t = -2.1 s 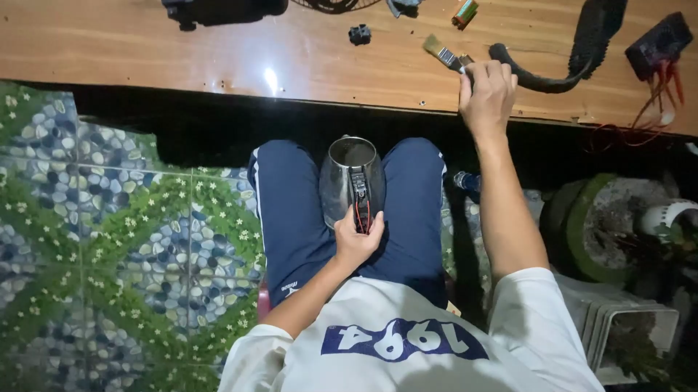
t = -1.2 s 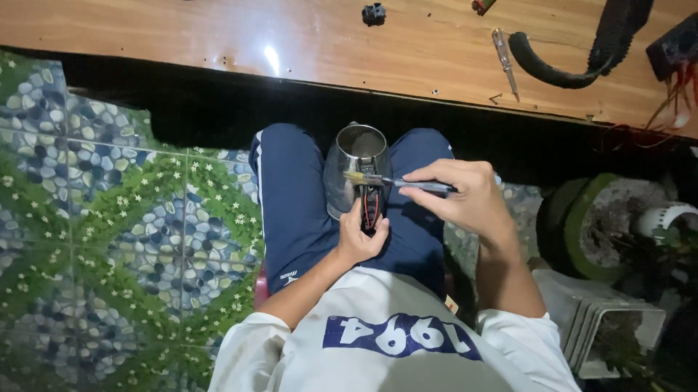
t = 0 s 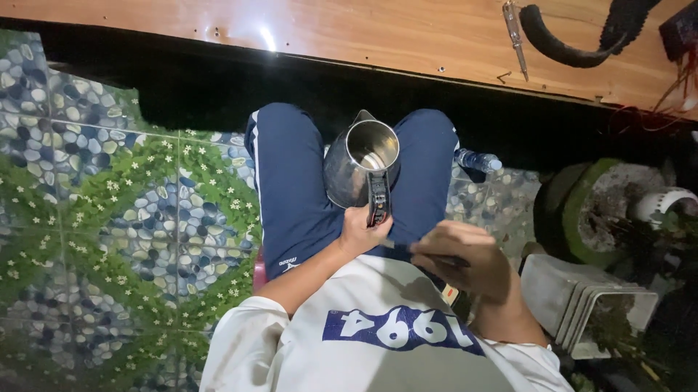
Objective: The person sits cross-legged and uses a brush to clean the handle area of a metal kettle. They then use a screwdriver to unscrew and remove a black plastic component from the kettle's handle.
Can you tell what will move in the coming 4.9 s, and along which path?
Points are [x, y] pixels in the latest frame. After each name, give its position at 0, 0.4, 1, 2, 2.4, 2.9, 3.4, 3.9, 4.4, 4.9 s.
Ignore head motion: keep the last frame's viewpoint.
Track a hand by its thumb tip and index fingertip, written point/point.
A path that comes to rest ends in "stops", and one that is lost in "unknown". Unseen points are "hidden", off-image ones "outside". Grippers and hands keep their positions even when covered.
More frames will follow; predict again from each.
small paintbrush: [423, 254] [429, 214] [420, 263] [455, 242] [408, 219] [402, 216] [396, 220] [397, 218] [401, 216] [402, 202]
right hand: [417, 254]/[412, 253] [421, 236]/[417, 236] [411, 261]/[406, 264] [449, 230]/[441, 238] [391, 208]/[397, 210] [388, 203]/[394, 205] [389, 204]/[383, 194] [385, 205]/[384, 192] [386, 203]/[384, 191] [385, 187]/[386, 184]

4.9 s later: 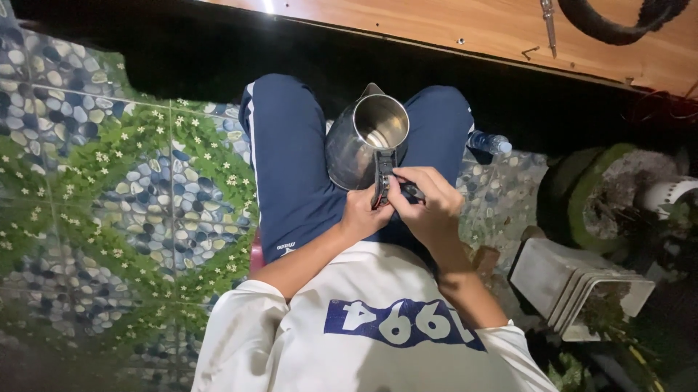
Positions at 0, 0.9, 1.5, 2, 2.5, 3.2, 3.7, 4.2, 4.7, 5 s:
steel kettle with black handle: [368, 142] [368, 141] [364, 139] [363, 141] [364, 139] [363, 136] [369, 158] stops
small paintbrush: [410, 192] [406, 190] [454, 185] [450, 204] [397, 201] [403, 196] [441, 174] [443, 168] [436, 175] [435, 178]
left hand: [393, 195]/[379, 207] [387, 199]/[378, 206] [383, 184]/[375, 206] [382, 183]/[371, 210] [382, 186]/[372, 202] [390, 180]/[381, 188] [410, 188]/[405, 164] [408, 189]/[406, 185] [399, 187]/[395, 186] [397, 190]/[392, 191]
right hand: [392, 174]/[394, 172] [392, 173]/[392, 176] [447, 171]/[427, 169] [454, 177]/[440, 205] [388, 188]/[381, 174] [381, 188]/[383, 159] [407, 171]/[426, 127] [410, 162]/[414, 134] [403, 168]/[405, 141] [403, 170]/[405, 145]

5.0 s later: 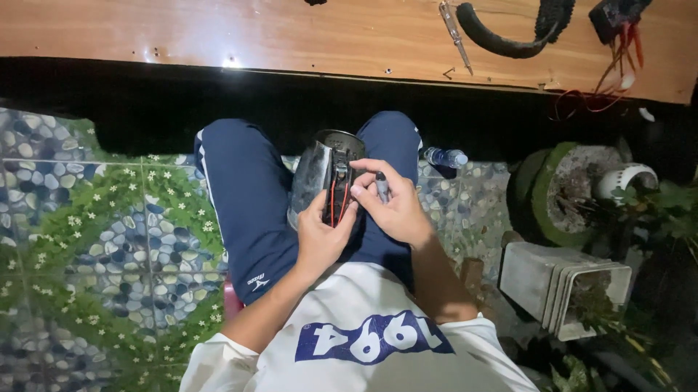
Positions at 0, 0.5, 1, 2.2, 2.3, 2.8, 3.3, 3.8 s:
small paintbrush: [383, 189] [398, 174] [422, 161] [396, 191] [397, 204] [401, 203] [380, 186] [370, 173]
left hand: [353, 206]/[348, 208] [353, 202]/[348, 204] [353, 209]/[346, 215] [356, 220]/[350, 225] stops
right hand: [353, 187]/[351, 163] [379, 168]/[368, 156] [457, 156]/[421, 150] [394, 198]/[387, 194] [390, 207]/[380, 211] [383, 193]/[377, 190] [359, 184]/[354, 183] [357, 189]/[357, 191]

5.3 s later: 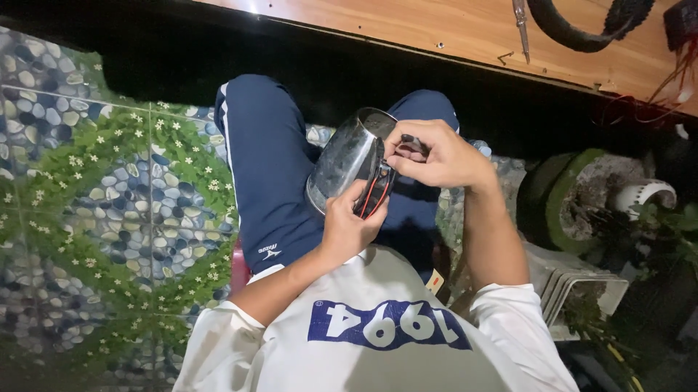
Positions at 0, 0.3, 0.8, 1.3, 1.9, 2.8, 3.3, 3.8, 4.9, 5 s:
small paintbrush: [412, 146] [409, 152] [403, 153] [402, 151] [404, 157] [429, 165] [413, 166] [412, 165] [472, 145] [475, 140]
right hand: [391, 159]/[390, 158] [391, 160]/[398, 162] [391, 165]/[409, 166] [396, 165]/[411, 165] [399, 166]/[413, 167] [407, 165]/[395, 162] [399, 173]/[386, 158] [396, 173]/[384, 162] [447, 139]/[429, 137] [487, 133]/[458, 120]

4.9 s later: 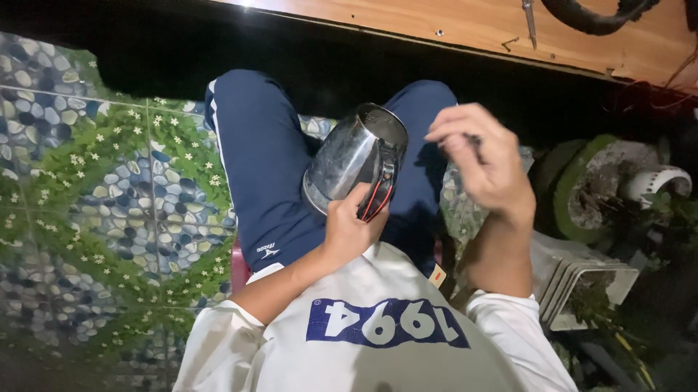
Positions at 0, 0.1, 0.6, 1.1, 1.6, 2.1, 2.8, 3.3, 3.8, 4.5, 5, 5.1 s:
small paintbrush: [471, 143] [474, 137] [483, 159] [483, 152] [458, 181] [471, 165] [466, 155] [465, 153] [482, 157] [464, 218] [434, 227] [441, 240]
left hand: [384, 203]/[381, 202] [382, 202]/[378, 203] [381, 199]/[380, 200] [384, 203]/[384, 204] [386, 208]/[388, 205] [383, 211]/[383, 207] [387, 216]/[386, 216] [386, 219]/[384, 225] [388, 220]/[387, 225] [380, 216]/[385, 212] [394, 209]/[389, 203] [399, 220]/[391, 205]
right hand: [445, 137]/[426, 134] [487, 131]/[457, 116] [511, 145]/[474, 152] [469, 155]/[462, 145] [422, 186]/[410, 164] [412, 179]/[410, 174] [411, 184]/[418, 184] [415, 187]/[414, 188] [429, 182]/[425, 168] [545, 244]/[475, 221] [442, 241]/[432, 235] [445, 248]/[433, 235]

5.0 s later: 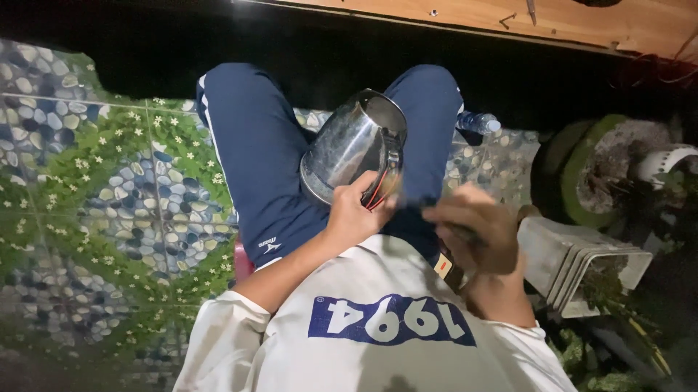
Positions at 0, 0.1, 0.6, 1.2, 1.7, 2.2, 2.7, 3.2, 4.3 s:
steel kettle with black handle: [353, 149] [355, 146] [347, 121] [335, 113] [330, 113] [329, 111] [329, 109] [329, 113] [340, 125]
small paintbrush: [434, 213] [441, 225] [376, 215] [375, 202] [373, 199] [368, 221] [376, 206] [398, 174] [379, 177]
left hand: [394, 197]/[388, 191] [399, 208]/[391, 193] [316, 99]/[392, 96] [341, 89]/[373, 86] [343, 87]/[362, 90] [334, 84]/[363, 87] [330, 83]/[361, 86] [324, 92]/[363, 96] [386, 184]/[367, 175]
right hand: [443, 227]/[432, 221] [446, 233]/[433, 221] [371, 244]/[363, 231] [376, 229]/[373, 215] [367, 230]/[365, 215] [366, 246]/[365, 230] [380, 228]/[379, 230] [407, 202]/[399, 191] [377, 197]/[372, 179]

